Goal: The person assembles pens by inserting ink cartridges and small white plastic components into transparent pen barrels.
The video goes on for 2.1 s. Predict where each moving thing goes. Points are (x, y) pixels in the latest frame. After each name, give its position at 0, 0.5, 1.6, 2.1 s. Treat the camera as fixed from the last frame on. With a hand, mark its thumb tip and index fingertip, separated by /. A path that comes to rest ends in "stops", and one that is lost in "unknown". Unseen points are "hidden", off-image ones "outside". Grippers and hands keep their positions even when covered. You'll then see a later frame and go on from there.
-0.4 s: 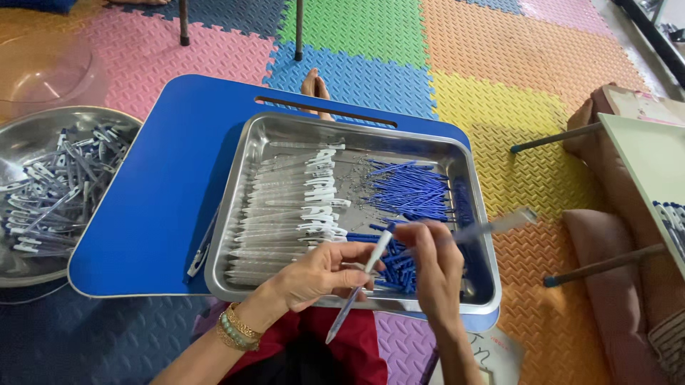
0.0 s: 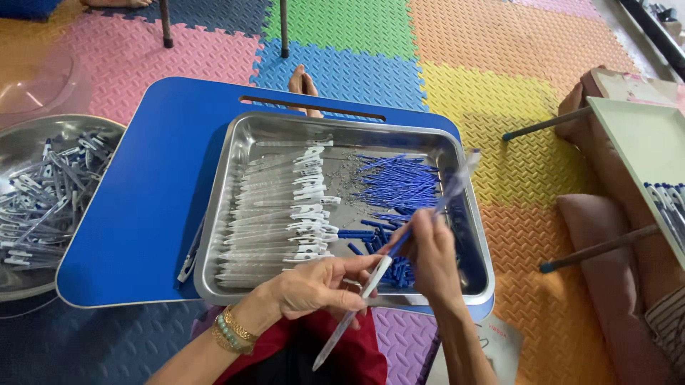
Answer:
clear pen barrel with white clip: (353, 311) (339, 320) (322, 192) hidden
assembled pen with white clip and blue ink: (449, 192) (497, 208) (501, 175) (528, 221)
left hand: (364, 303)/(391, 262) (354, 314)/(385, 265) (357, 193)/(355, 191) (293, 152)/(305, 141)
right hand: (416, 213)/(410, 227) (476, 211)/(464, 224) (489, 189)/(476, 181) (516, 229)/(480, 230)

